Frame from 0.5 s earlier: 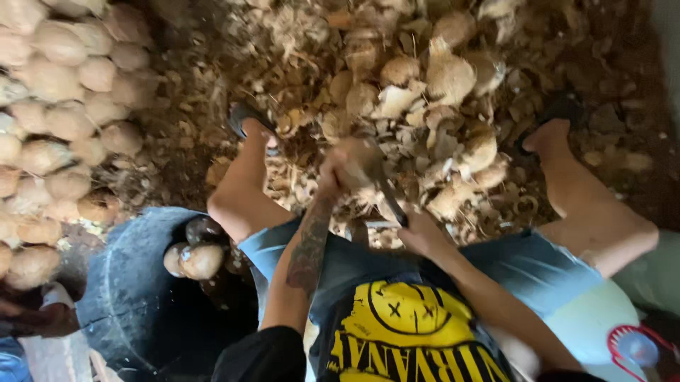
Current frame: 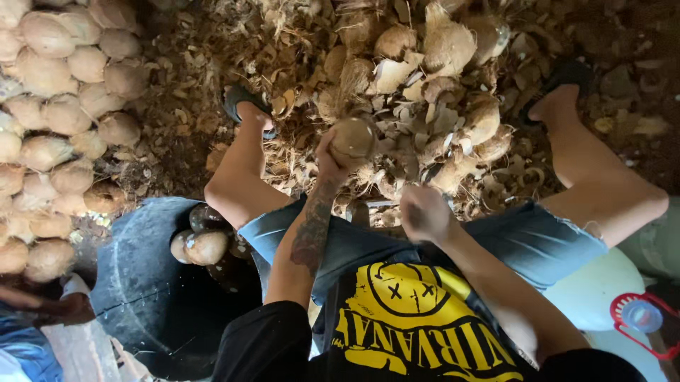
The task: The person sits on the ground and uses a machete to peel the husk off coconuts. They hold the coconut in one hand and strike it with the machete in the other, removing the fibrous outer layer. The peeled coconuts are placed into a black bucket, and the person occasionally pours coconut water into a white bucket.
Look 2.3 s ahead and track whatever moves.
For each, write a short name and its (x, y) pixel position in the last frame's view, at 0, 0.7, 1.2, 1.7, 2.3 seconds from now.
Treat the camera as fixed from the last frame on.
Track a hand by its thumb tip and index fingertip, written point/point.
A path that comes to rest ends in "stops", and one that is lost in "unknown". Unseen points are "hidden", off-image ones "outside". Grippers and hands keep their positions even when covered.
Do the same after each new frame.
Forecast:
black-handled machete: (416, 221) (392, 174) (393, 180) (503, 258) (494, 250)
right hand: (392, 210)/(395, 203) (398, 214)/(404, 211) (409, 214)/(413, 225) (422, 240)/(434, 248) (410, 210)/(413, 206)

